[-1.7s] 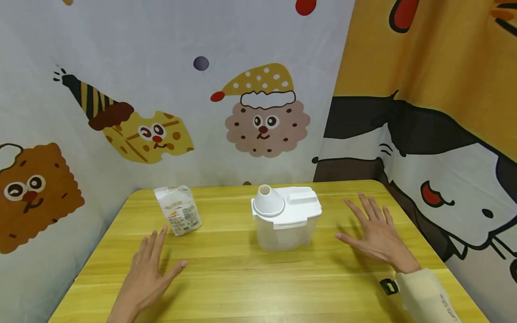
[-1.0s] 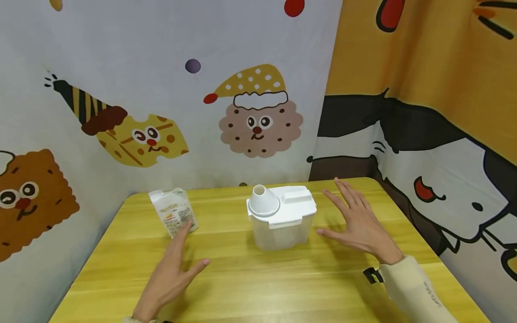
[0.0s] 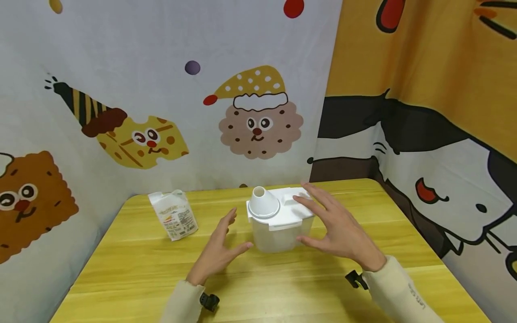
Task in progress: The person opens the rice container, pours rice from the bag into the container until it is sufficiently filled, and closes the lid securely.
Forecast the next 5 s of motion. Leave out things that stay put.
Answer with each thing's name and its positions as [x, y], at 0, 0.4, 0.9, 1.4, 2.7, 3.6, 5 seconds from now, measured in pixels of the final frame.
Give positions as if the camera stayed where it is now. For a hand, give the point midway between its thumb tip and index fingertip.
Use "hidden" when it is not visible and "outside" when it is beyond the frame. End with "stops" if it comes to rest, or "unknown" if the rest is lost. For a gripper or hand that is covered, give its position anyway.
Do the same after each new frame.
left hand: [245, 226] [260, 227] [264, 225] stops
right hand: [298, 220] [286, 227] [282, 228] [283, 227] [286, 226] [281, 221] [289, 230]

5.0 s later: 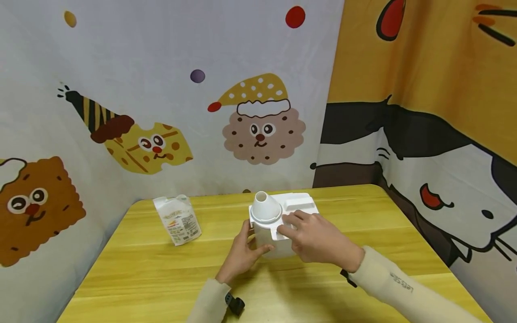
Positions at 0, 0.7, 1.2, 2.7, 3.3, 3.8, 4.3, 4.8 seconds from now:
left hand: [268, 232] [268, 231] [265, 226] [263, 222] [261, 223] [263, 226] [262, 223] [257, 221]
right hand: [291, 235] [291, 233] [300, 223] [298, 221] [296, 225] [298, 226] [298, 227] [292, 230]

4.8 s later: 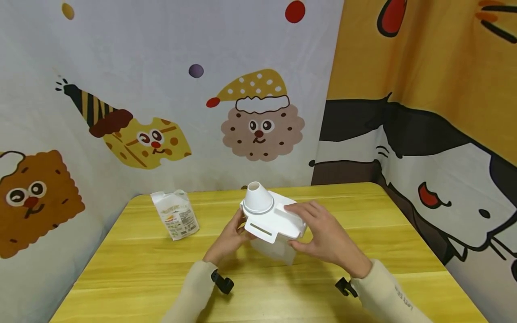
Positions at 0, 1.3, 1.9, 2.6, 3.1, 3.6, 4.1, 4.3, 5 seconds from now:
right hand: [288, 227] [291, 228] [286, 230] [280, 230] [282, 234] [284, 239] [286, 235] [285, 236] [288, 240]

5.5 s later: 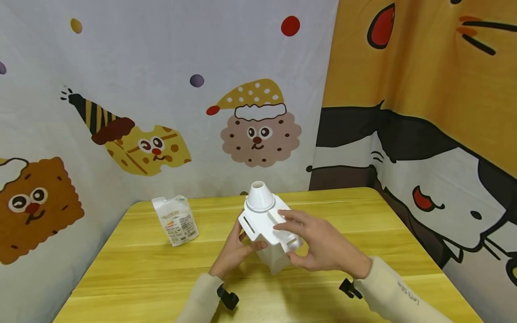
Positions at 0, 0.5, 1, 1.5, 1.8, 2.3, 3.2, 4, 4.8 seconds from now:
left hand: [258, 225] [258, 226] [259, 227] [260, 225] [259, 225] [258, 227] [262, 236] [259, 235] [261, 239]
right hand: [283, 243] [282, 231] [280, 231] [277, 233] [273, 233] [276, 233] [279, 231] [273, 234] [280, 236]

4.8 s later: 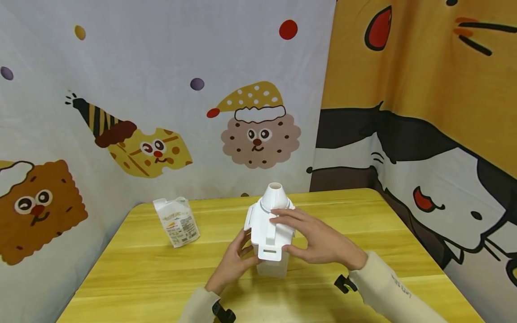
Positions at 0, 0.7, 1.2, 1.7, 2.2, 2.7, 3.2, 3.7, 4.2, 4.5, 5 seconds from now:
left hand: [261, 240] [258, 237] [257, 237] [258, 241] [258, 240] [252, 238] [250, 233] [257, 237] [261, 239] stops
right hand: [279, 236] [271, 239] [270, 239] [277, 240] [274, 239] [269, 236] [265, 233] [274, 239] [281, 248] [281, 245] [282, 237]

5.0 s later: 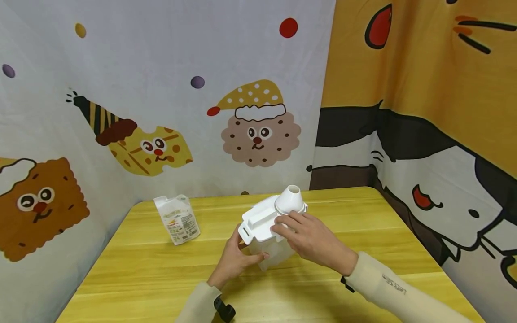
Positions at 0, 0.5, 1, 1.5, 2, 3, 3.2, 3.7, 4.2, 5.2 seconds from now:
left hand: [262, 239] [262, 239] [262, 239] [262, 239] [262, 239] [259, 237] [259, 237] [258, 235] [254, 230] [254, 229]
right hand: [282, 234] [284, 232] [281, 232] [285, 235] [285, 239] [292, 206] [292, 201] [293, 201] [293, 206] [292, 208]

